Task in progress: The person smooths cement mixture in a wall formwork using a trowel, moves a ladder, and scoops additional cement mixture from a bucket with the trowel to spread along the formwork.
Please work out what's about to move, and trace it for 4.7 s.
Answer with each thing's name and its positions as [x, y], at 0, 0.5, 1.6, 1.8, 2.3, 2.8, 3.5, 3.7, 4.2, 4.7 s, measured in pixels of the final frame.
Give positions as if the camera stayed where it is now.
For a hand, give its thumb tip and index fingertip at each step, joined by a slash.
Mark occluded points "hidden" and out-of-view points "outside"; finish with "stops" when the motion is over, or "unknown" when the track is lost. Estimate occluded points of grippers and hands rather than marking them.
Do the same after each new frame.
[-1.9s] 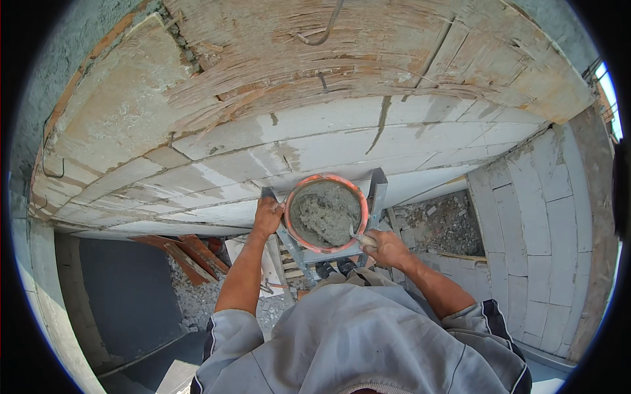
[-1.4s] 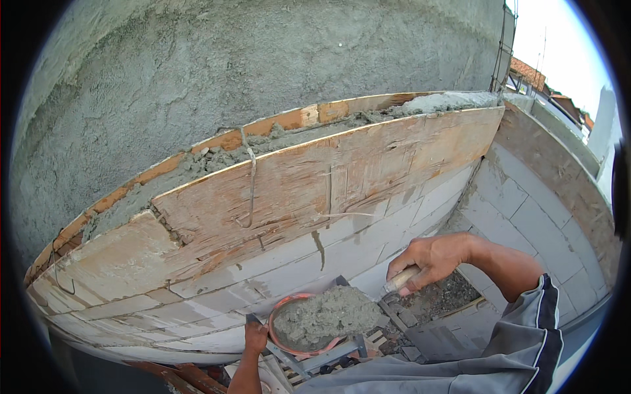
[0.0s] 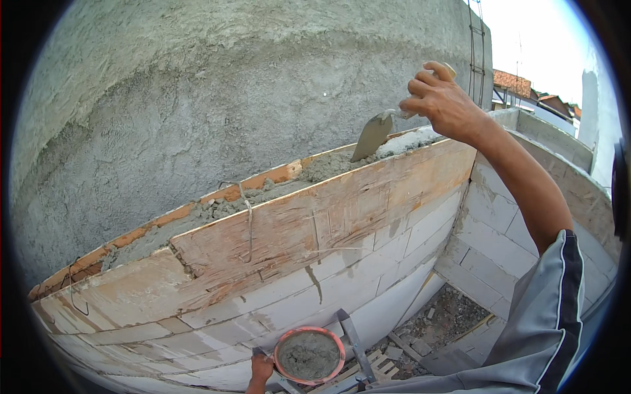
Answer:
steel trowel with wooden handle: [381, 129] [393, 146] [398, 108] [349, 134] [346, 137] [382, 106] [405, 113] [407, 116] [397, 123] [432, 109]
right hand: [433, 86]/[417, 91] [435, 126]/[436, 125] [441, 83]/[426, 84] [400, 98]/[382, 102] [390, 97]/[376, 104] [426, 71]/[411, 75] [451, 95]/[436, 95] [454, 90]/[440, 89] [446, 102]/[430, 102] [457, 92]/[457, 94]

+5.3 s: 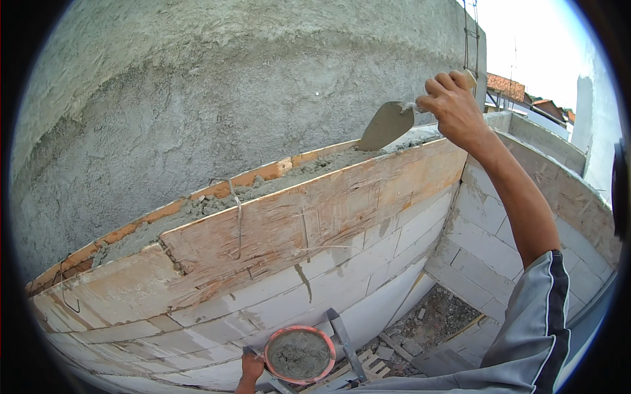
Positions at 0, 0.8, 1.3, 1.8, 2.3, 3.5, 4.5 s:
steel trowel with wooden handle: [394, 121] [368, 110] [322, 344] [316, 354] [333, 275] [351, 113] [323, 154]
right hand: [438, 103]/[427, 103] [444, 120]/[427, 103] [346, 344]/[345, 340] [340, 360]/[337, 351] [389, 266]/[377, 249] [386, 97]/[374, 99] [365, 124]/[354, 121]

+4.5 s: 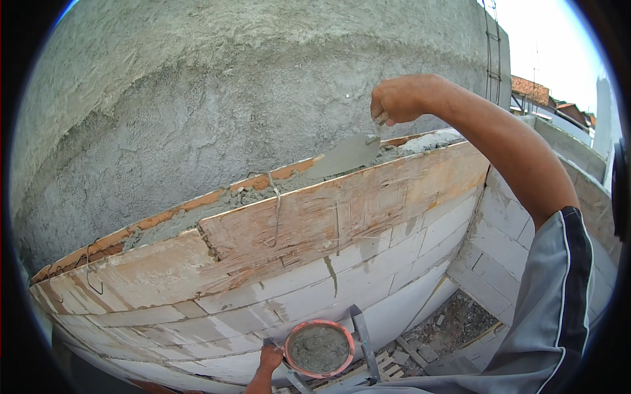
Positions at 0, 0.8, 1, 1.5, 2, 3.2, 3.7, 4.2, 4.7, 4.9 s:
steel trowel with wooden handle: [355, 152] [454, 115] [371, 260] [332, 344] [334, 347] [306, 158] [311, 143] [300, 161] [289, 115] [251, 161]
right hand: [395, 124]/[384, 122] [495, 115]/[494, 109] [429, 255]/[427, 238] [354, 354]/[354, 350] [360, 352]/[360, 346] [366, 136]/[355, 128] [357, 127]/[347, 125] [352, 137]/[342, 139] [351, 85]/[337, 84] [287, 114]/[285, 121]

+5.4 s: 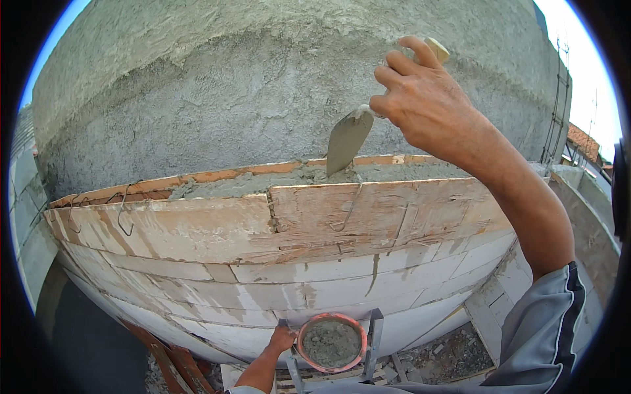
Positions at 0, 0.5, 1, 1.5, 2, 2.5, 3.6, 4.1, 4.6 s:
steel trowel with wooden handle: [353, 134] [413, 123] [392, 169] [491, 168] [466, 113] [348, 318] [347, 361] [353, 357] [355, 332]
right hand: [400, 93]/[399, 101] [467, 116]/[461, 112] [433, 151]/[430, 147] [520, 163]/[518, 160] [490, 163]/[496, 162] [381, 325]/[381, 317] [347, 367]/[354, 367] [359, 365]/[361, 358] [389, 336]/[386, 325]

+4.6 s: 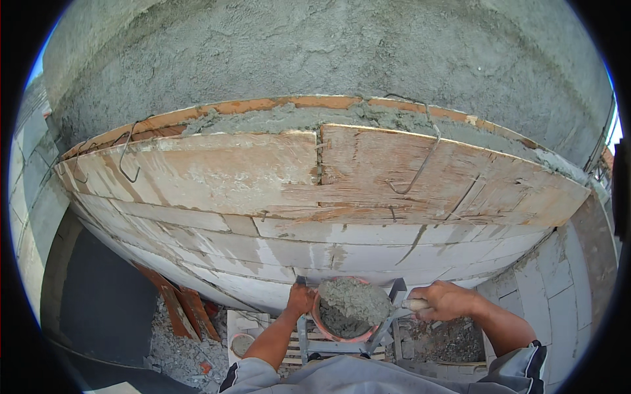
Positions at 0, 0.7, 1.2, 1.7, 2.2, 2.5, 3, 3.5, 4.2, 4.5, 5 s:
steel trowel with wooden handle: [380, 308] [324, 64] [410, 62] [400, 56] [315, 57] [325, 48] [250, 106] [329, 104] [331, 75] [281, 82] [238, 75]
right hand: [416, 319]/[414, 304] [426, 90]/[404, 72] [475, 41]/[459, 47] [479, 22]/[469, 27] [400, 47]/[387, 43] [434, 38]/[430, 44] [328, 101]/[335, 110] [417, 81]/[399, 67] [417, 44]/[398, 42] [347, 46]/[343, 51] [286, 54]/[287, 58]

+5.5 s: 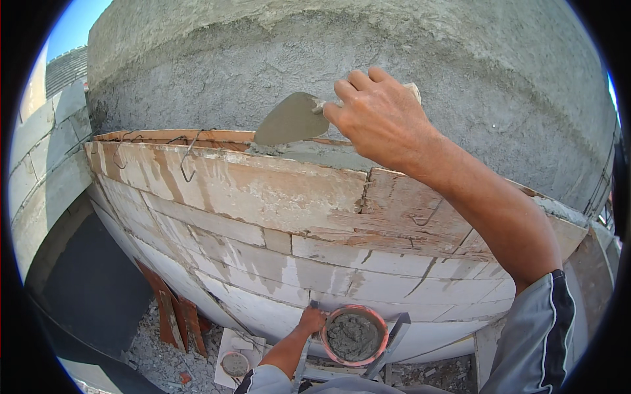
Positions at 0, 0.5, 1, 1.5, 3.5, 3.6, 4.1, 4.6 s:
steel trowel with wooden handle: [298, 118] [511, 125] hidden hidden [548, 188] [412, 271] [375, 331] [375, 350]
left hand: [322, 320]/[320, 319] [318, 317]/[314, 320] [314, 316]/[309, 318] [331, 317]/[327, 312] [328, 337]/[329, 339] [316, 338]/[317, 340] [328, 341]/[325, 341] [331, 345]/[328, 347]
right hand: [356, 120]/[352, 117] [505, 141]/[514, 144] unknown

